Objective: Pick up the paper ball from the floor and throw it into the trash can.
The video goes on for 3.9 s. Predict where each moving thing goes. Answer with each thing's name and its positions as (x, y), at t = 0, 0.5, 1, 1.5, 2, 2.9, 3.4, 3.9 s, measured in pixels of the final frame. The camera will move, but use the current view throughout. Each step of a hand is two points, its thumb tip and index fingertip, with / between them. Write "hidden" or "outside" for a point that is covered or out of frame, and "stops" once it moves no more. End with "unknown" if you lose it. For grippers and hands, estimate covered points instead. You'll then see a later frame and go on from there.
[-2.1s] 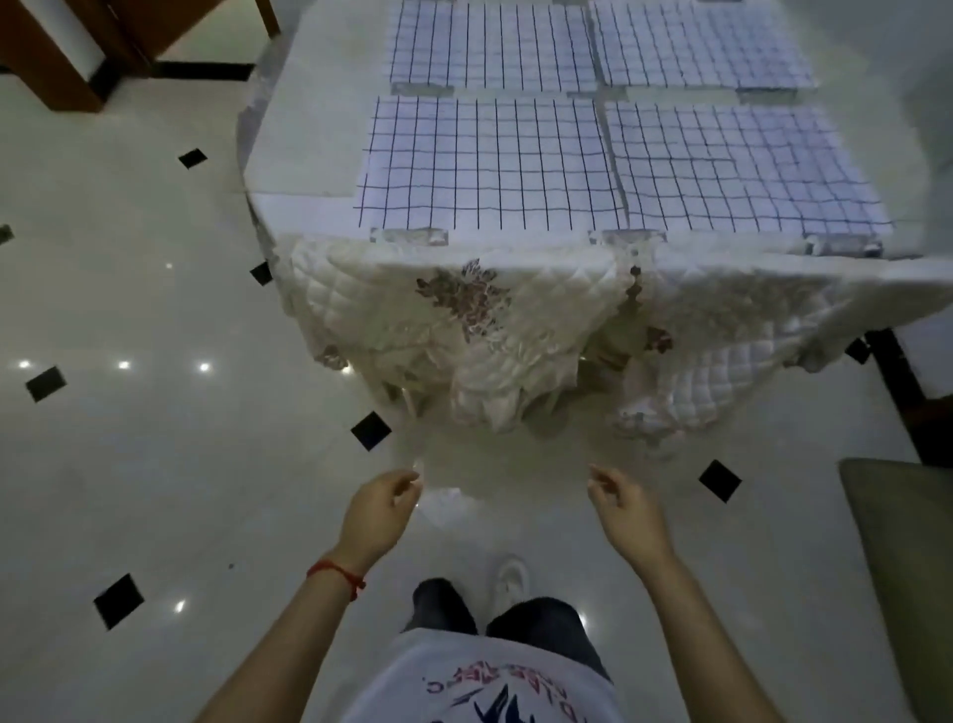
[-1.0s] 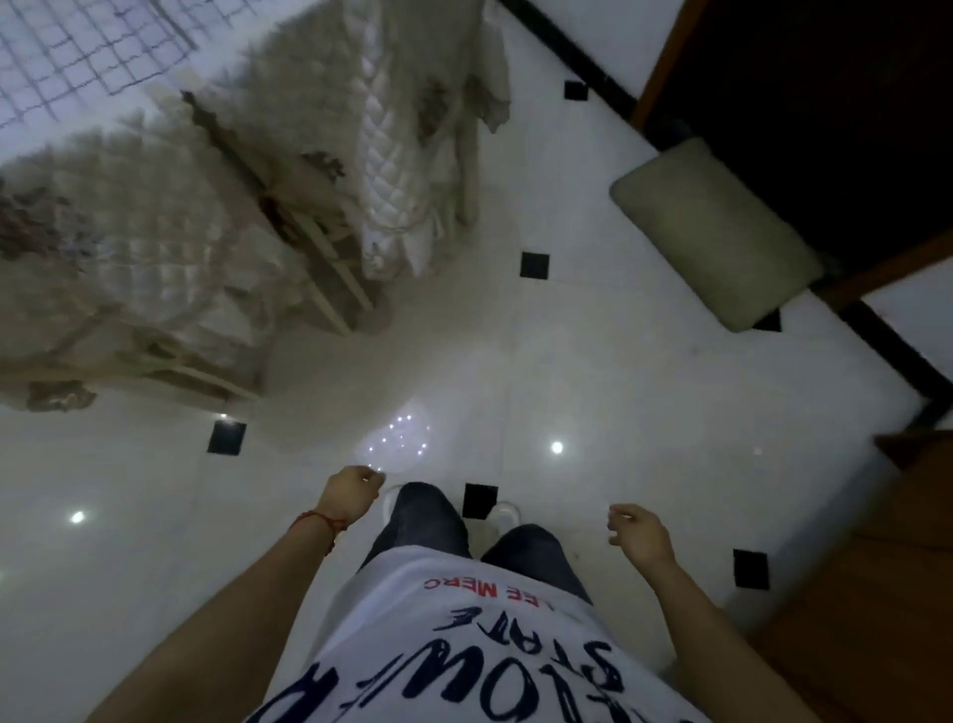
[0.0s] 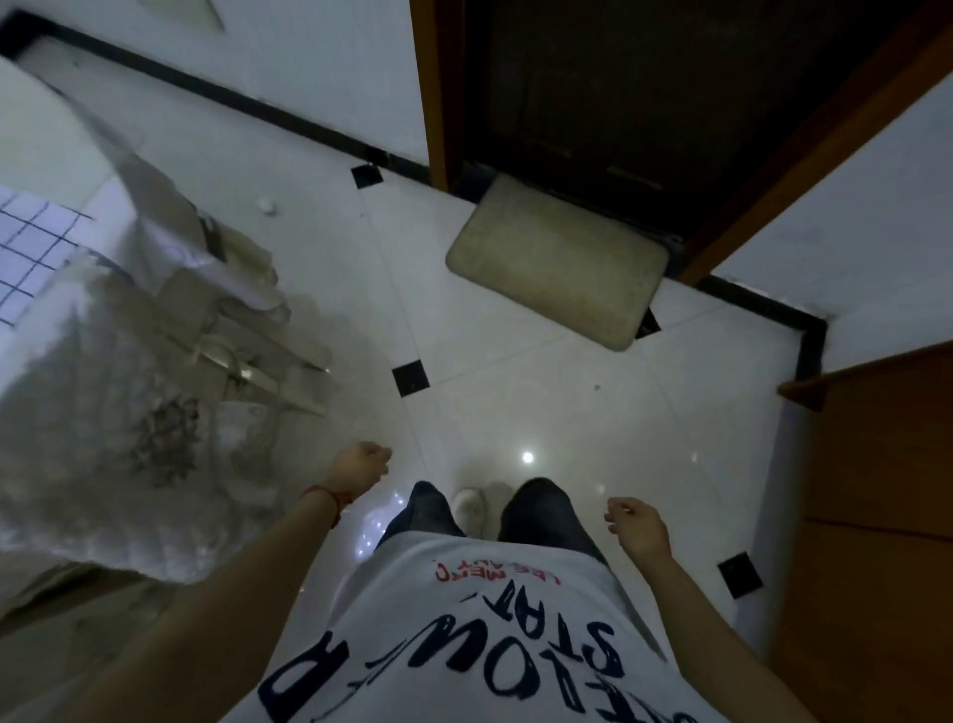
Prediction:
crumpled white paper ball: (267, 206) (267, 206) (267, 206) (267, 206) (267, 206) (267, 206) (267, 206) (249, 188)
left hand: (388, 450)/(387, 465) (386, 299)/(394, 311) (333, 245)/(341, 250) (228, 73)/(240, 82) (196, 104)/(194, 84) (173, 164)/(179, 161) (240, 218)/(244, 215) (242, 209)/(245, 205)
right hand: (611, 506)/(601, 510) (587, 269)/(584, 282) (464, 114)/(467, 132) (384, 32)/(392, 49) outside (192, 128)/(200, 135) (258, 209)/(249, 207) (249, 186)/(252, 189)

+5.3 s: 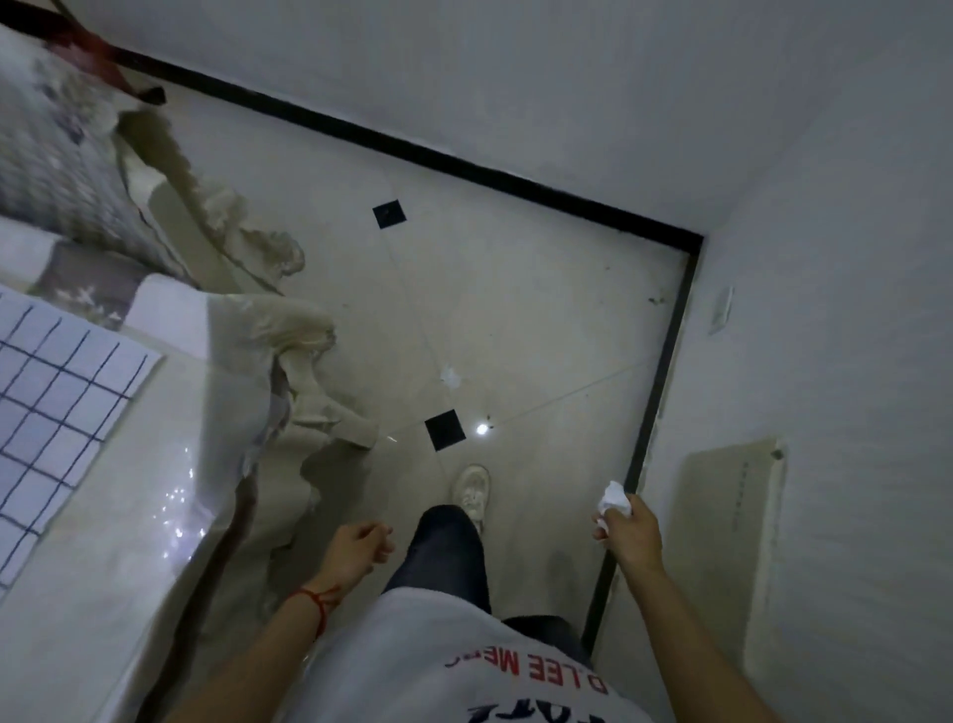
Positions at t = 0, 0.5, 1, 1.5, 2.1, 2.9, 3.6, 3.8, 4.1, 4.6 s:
crumpled white paper ball: (614, 499) (612, 350) (572, 261) (523, 315) (507, 348) (526, 290) (521, 204) (482, 155) (457, 95) (373, 3)
crumpled white paper ball: (451, 377) (451, 377) (451, 377) (451, 377) (461, 377) (448, 316) (400, 238) (361, 235) (301, 130) (224, 66)
left hand: (384, 528)/(394, 540) (446, 307)/(453, 318) (444, 319)/(452, 330) (447, 350)/(448, 358) (455, 379)/(448, 371) (442, 309)/(441, 315) (395, 224)/(395, 219) (354, 217)/(356, 219) (290, 110)/(292, 104) (210, 39)/(210, 35)
right hand: (605, 507)/(601, 499) (606, 345)/(601, 348) (570, 250)/(568, 257) (512, 310)/(520, 317) (496, 343)/(503, 351) (513, 276)/(524, 287) (511, 176)/(520, 188) (468, 123)/(477, 138) (435, 60)/(442, 72) outside

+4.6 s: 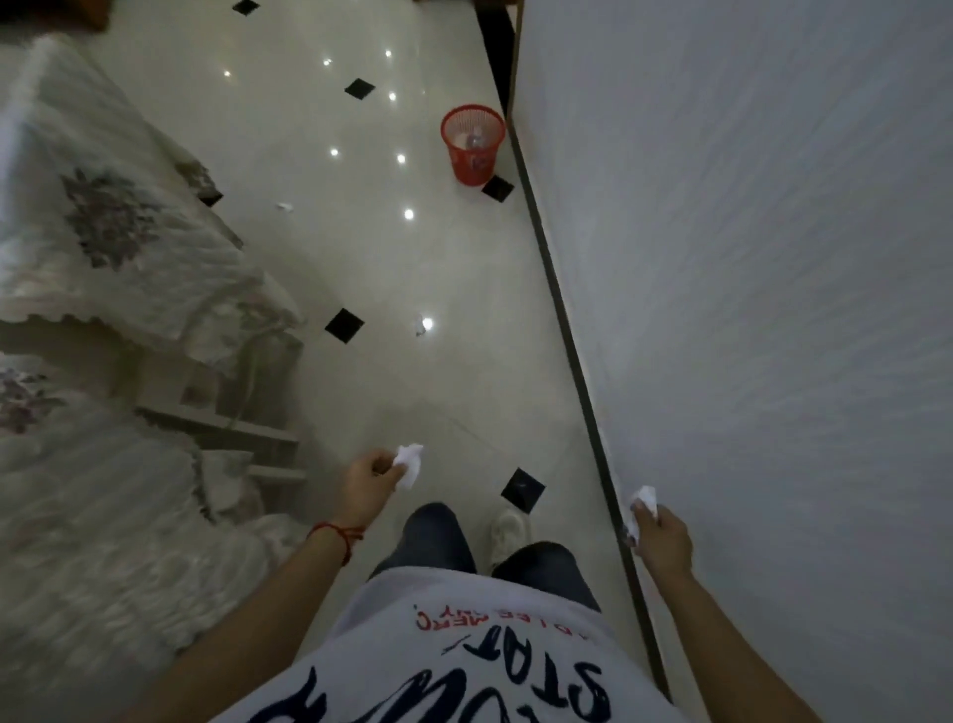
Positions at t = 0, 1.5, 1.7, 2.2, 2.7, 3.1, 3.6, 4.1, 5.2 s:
crumpled white paper ball: (645, 502) (523, 70) (513, 69) (497, 89) (494, 147) (483, 141) (483, 141) hidden hidden
crumpled white paper ball: (408, 464) (385, 111) (385, 87) (441, 88) (460, 152) (459, 156) (459, 156) (459, 156) hidden
left hand: (401, 467)/(400, 474) (383, 50)/(385, 53) (382, 19)/(381, 28) (435, 22)/(433, 29) (454, 100)/(450, 107) (444, 96)/(440, 104) (388, 35)/(384, 48) (322, 55)/(325, 69) (213, 71)/(222, 78)
right hand: (633, 505)/(628, 524) (506, 3)/(505, 14) outside/(494, 10) (482, 26)/(482, 32) (479, 98)/(484, 107) (485, 95)/(496, 104) (487, 22)/(489, 35) outside (189, 9)/(200, 22)

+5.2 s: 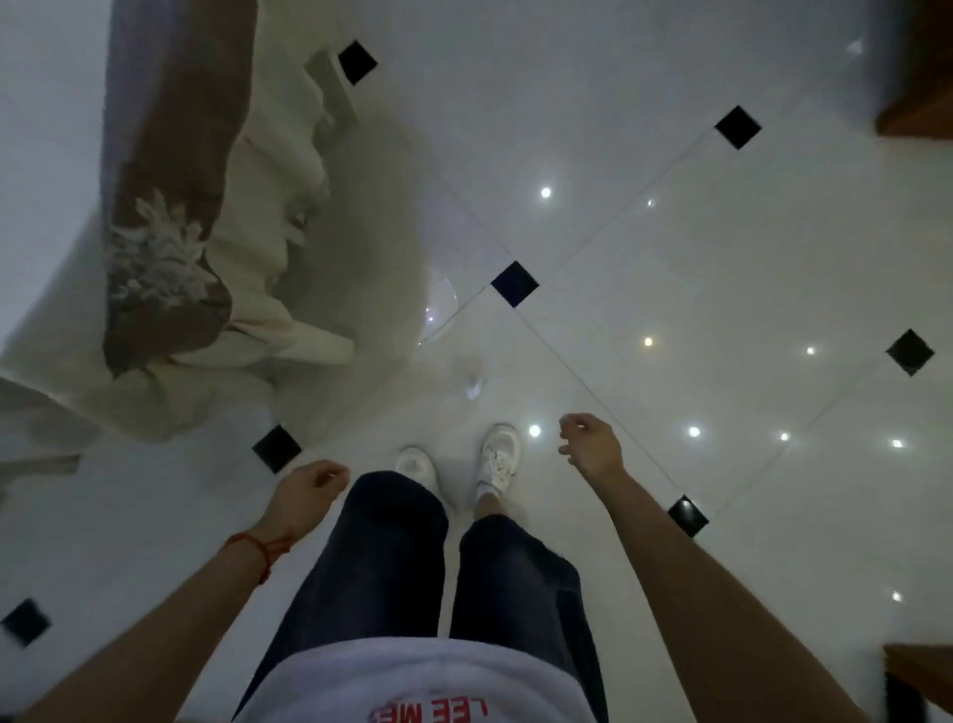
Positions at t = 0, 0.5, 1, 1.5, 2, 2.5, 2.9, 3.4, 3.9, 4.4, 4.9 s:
twisted white paper wad: (475, 388) (475, 388) (475, 385) (476, 387) (491, 380) (479, 422) (328, 524) (75, 702) (163, 580) (241, 507) (254, 503)
small crumpled white paper ball: hidden hidden (256, 542) (256, 542) (256, 542) (256, 542) (256, 542) (256, 542) (256, 542) (256, 542) (235, 550)
left hand: (345, 477)/(350, 482) (405, 403)/(407, 408) (403, 425)/(407, 430) (407, 427)/(411, 431) (401, 435)/(407, 435) (342, 565)/(350, 556) outside outside (144, 679)/(152, 673) (242, 555)/(252, 559) (248, 545)/(245, 556)
right hand: (560, 420)/(556, 424) (494, 382)/(500, 384) (469, 388)/(482, 386) (469, 389)/(473, 394) (492, 374)/(496, 379) (482, 419)/(489, 429) (321, 526)/(333, 520) (71, 700)/(67, 713) (159, 580)/(160, 583) (241, 509)/(239, 510) (255, 505)/(252, 507)

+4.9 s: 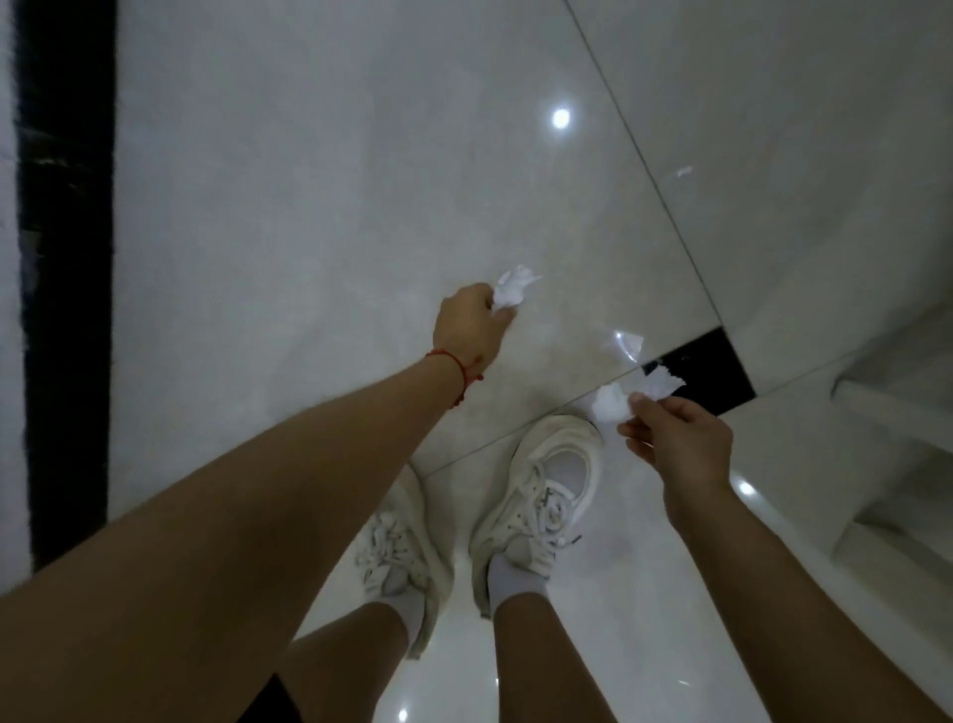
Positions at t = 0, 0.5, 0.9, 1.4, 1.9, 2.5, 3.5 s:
twisted white paper wad: (634, 394) (739, 434) hidden hidden hidden hidden hidden
small crumpled white paper ball: (512, 288) outside hidden hidden hidden hidden outside
left hand: (509, 305)/(494, 321) (151, 313)/outside unknown
right hand: (629, 395)/(636, 404) (742, 415)/(751, 444) unknown

